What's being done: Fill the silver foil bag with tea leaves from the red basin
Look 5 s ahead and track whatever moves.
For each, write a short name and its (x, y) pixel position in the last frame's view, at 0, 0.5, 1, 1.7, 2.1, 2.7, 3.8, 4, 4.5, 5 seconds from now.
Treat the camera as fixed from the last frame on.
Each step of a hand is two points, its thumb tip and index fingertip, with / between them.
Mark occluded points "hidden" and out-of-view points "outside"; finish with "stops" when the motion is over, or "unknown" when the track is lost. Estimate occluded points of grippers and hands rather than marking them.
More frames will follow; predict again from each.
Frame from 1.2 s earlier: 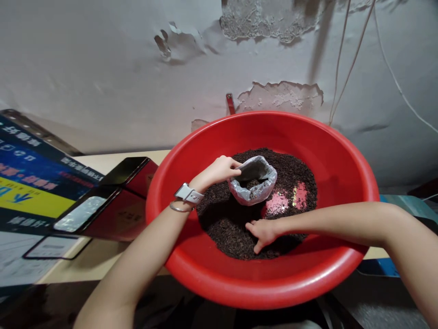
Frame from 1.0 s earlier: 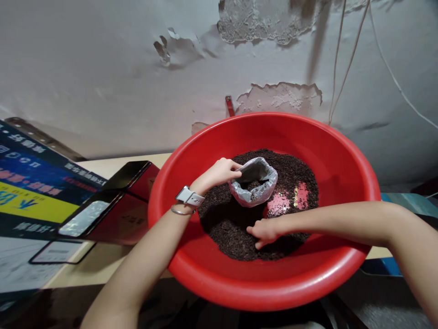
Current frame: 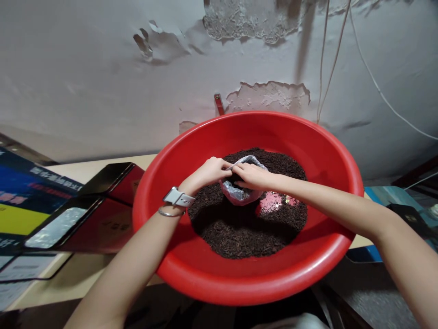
left hand: (230, 173)/(234, 175) (231, 174)/(236, 171) (231, 175)/(235, 172) (231, 175)/(235, 172) (230, 174)/(236, 174) (233, 175)/(235, 175) (259, 254)/(284, 232) (256, 253)/(278, 232) (268, 234)/(277, 227) (250, 171)/(253, 163)
right hand: (237, 181)/(230, 171) (246, 238)/(234, 224) (268, 257)/(240, 236) (254, 248)/(248, 233) (226, 216)/(229, 209) (232, 188)/(231, 181) (255, 167)/(245, 162) (254, 166)/(245, 162) (245, 165)/(244, 162) (248, 165)/(245, 165)

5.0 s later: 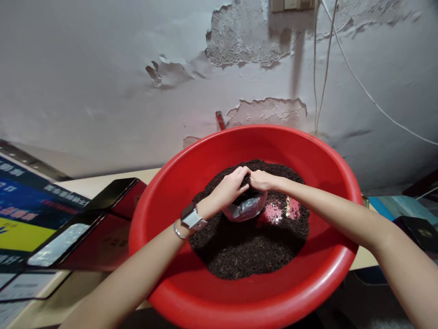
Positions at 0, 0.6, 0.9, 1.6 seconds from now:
left hand: (247, 184)/(250, 177) (240, 192)/(249, 180) (245, 196)/(247, 195) (260, 271)/(277, 242)
right hand: (246, 178)/(244, 178) (245, 173)/(241, 173) (242, 171)/(241, 177) (247, 169)/(240, 174)

